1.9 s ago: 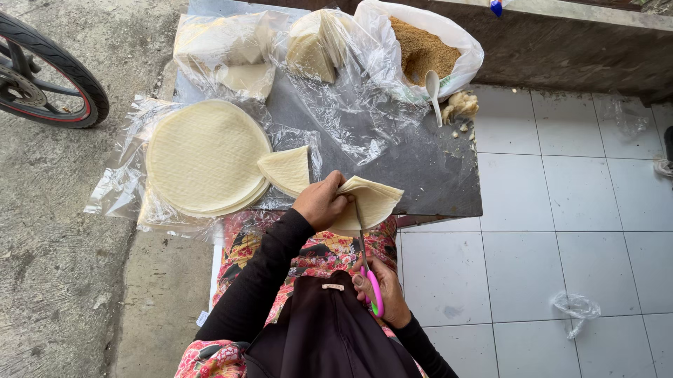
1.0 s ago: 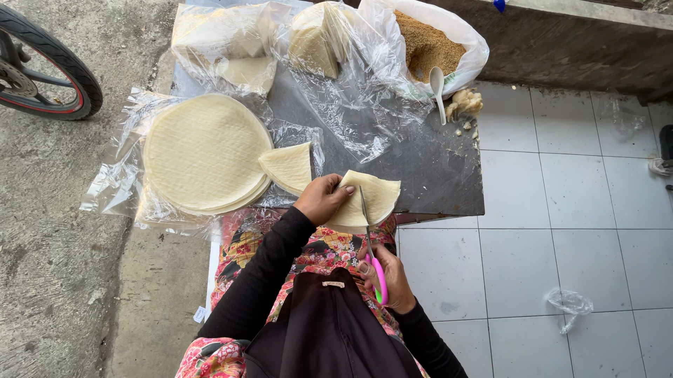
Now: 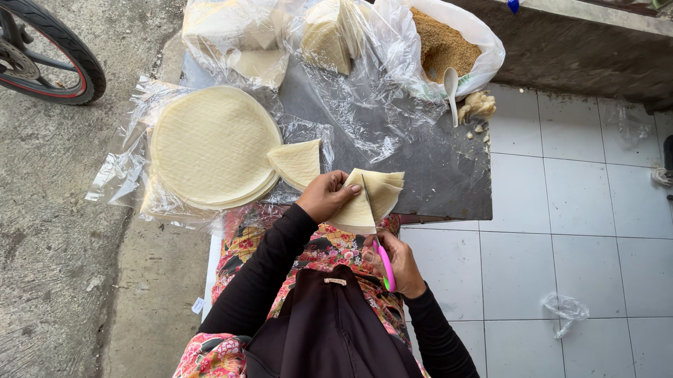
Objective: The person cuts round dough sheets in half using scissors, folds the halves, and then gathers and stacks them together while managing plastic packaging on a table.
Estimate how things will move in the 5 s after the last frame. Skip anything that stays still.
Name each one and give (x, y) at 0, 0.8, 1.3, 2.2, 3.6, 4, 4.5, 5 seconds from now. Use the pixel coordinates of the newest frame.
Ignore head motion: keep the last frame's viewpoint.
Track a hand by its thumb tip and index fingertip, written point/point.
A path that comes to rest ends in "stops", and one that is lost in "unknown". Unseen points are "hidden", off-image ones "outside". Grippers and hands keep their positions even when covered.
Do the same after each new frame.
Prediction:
pink and green scissors: (377, 238) (373, 234) (370, 233) (367, 229) (461, 172) (451, 174) (461, 179) (461, 179)
stack of dough wedges: (366, 198) (362, 198) (361, 198) (360, 196) (371, 186) (371, 189) (368, 190) (366, 193)
left hand: (358, 187)/(356, 189) (355, 185)/(354, 189) (352, 185)/(353, 190) (351, 186)/(351, 191) (363, 179)/(357, 173) (353, 188)/(344, 170) (339, 197)/(337, 178) (297, 179)/(283, 141)
right hand: (364, 252)/(366, 246) (358, 242)/(360, 228) (358, 244)/(362, 234) (354, 238)/(359, 232) (452, 192)/(477, 172) (451, 186)/(457, 180) (370, 194)/(369, 164) (372, 200)/(375, 173)

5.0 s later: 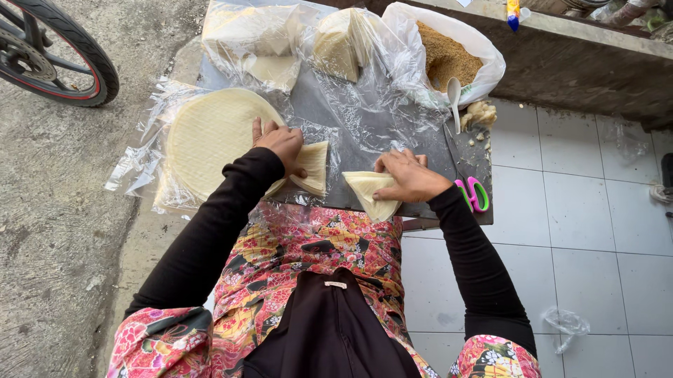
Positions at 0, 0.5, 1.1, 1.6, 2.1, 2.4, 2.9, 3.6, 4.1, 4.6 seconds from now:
stack of dough wedges: (372, 193) (376, 192) (360, 203) (368, 214) (440, 222) (422, 206) (386, 129) (371, 98) (364, 87) (369, 88)
stack of dough wedges: (311, 167) (313, 167) (344, 199) hidden hidden hidden hidden hidden hidden hidden
left hand: (306, 178)/(294, 141) (308, 172)/(306, 156) (345, 190)/(357, 192) (372, 216)/(364, 203) (383, 145)/(379, 135) (376, 144)/(370, 144) (357, 149)/(353, 148) (358, 163)/(356, 161) (359, 166)/(354, 165) (360, 168)/(356, 166)
right hand: (378, 200)/(381, 175) (382, 198)/(387, 166) (361, 207)/(367, 183) (370, 224)/(387, 186) (456, 223)/(456, 200) (439, 203)/(432, 180) (397, 119)/(388, 115) (387, 78)/(384, 55) (379, 95)/(380, 64) (361, 111)/(361, 85)

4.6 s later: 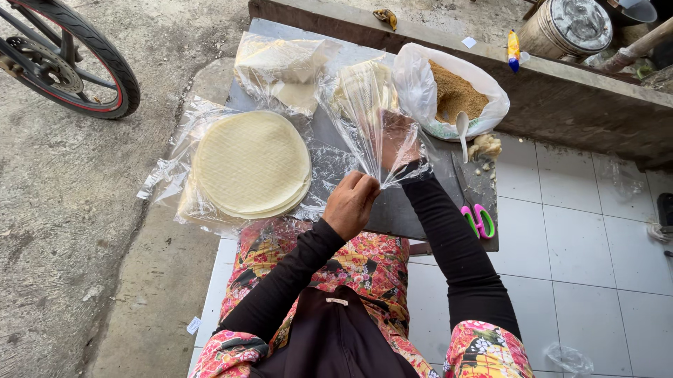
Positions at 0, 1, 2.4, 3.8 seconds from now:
stack of dough wedges: (385, 119) (398, 122) stops
stack of round dough sheets: (252, 164) (252, 164) (261, 166) (263, 177)
clear plastic bag of dough wedges: (369, 111) (382, 118) stops
left hand: (377, 191)/(373, 189) (322, 200)/(316, 183) (249, 212)/(257, 209) (230, 170)/(241, 159)
right hand: (376, 138)/(377, 116) (413, 191)/(405, 161) (277, 189)/(279, 179) (376, 172)/(397, 149)

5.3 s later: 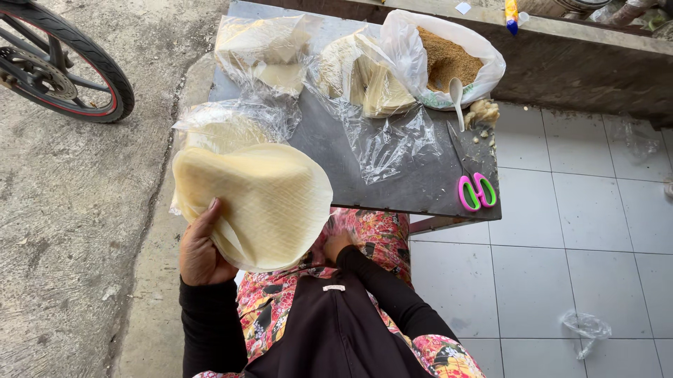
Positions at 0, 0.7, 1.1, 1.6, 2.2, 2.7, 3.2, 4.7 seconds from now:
stack of round dough sheets: (258, 205) (259, 213) (255, 219) (337, 224) (319, 234) (337, 223) (367, 237) (352, 179)
clear plastic bag of dough wedges: (371, 92) (371, 92) (371, 92) (371, 92) (365, 75) stops
clear plastic sheet: (339, 224) (390, 227) hidden hidden hidden hidden hidden hidden
left hand: (213, 205)/(225, 188) (215, 211)/(227, 193) (213, 219)/(223, 201) (293, 210)/(311, 196) (278, 220)/(298, 212) (285, 205)/(313, 194) (329, 212)/(352, 206) (313, 182)/(303, 160)
right hand: (326, 249)/(329, 248) (403, 206)/(407, 198) (385, 200)/(389, 193) (403, 214)/(400, 197) (360, 83)/(343, 61) (395, 146)/(389, 132) (399, 219)/(394, 189) (383, 155)/(397, 134)

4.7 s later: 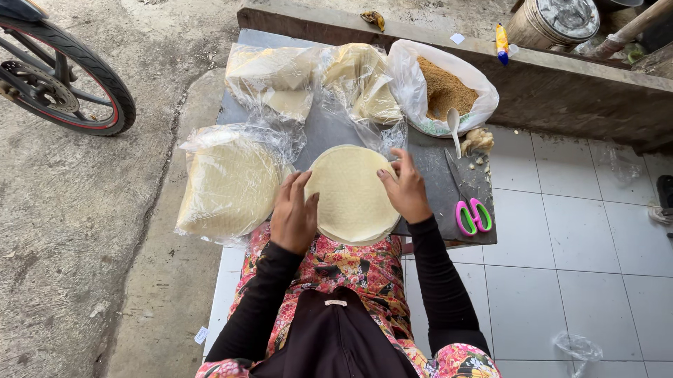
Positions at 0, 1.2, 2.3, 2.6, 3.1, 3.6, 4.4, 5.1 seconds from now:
pink and green scissors: (466, 200) (466, 200) (456, 218) (432, 268) (397, 308) (370, 281) (366, 279) (365, 267)
left hand: (314, 196)/(305, 175) (337, 231)/(346, 234) (346, 239)/(349, 236) (348, 246)/(348, 238) (347, 241)/(347, 233) (346, 243)/(347, 234) (346, 243)/(346, 234) (337, 229)/(341, 225)
right hand: (381, 171)/(394, 151) (347, 253)/(343, 241) (455, 243)/(469, 227) (431, 300)/(446, 290) (401, 332)/(382, 309) (372, 308)/(360, 281) (359, 297)/(357, 287) (363, 281)/(354, 273)

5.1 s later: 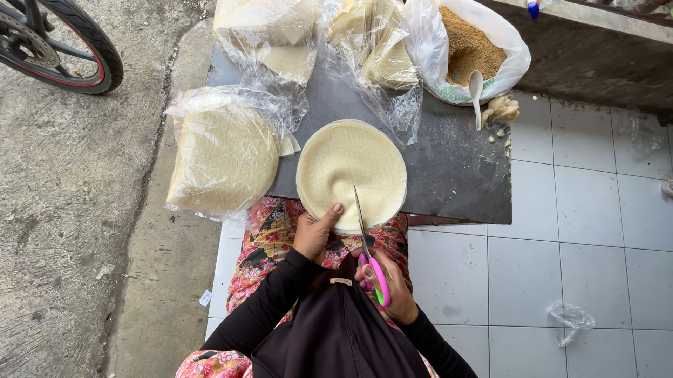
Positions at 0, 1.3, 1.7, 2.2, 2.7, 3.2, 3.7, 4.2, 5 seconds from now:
pink and green scissors: (367, 253) (362, 237) (362, 239) (362, 237) (363, 240) (366, 230) (361, 231) (356, 217) (353, 205)
left hand: (338, 207)/(342, 202) (339, 210)/(344, 206) (335, 242)/(329, 250) (328, 154)/(298, 134) (333, 154)/(319, 126) (331, 166)/(322, 135) (330, 158)/(329, 150) (332, 162)/(334, 153) (331, 146)/(331, 148)
right hand: (364, 265)/(354, 254) (353, 247)/(351, 243) (351, 250)/(350, 246) (350, 249)/(350, 245) (351, 251)/(351, 248) (360, 237)/(351, 236) (354, 239)/(351, 234) (350, 222)/(346, 226) (351, 212)/(343, 216)

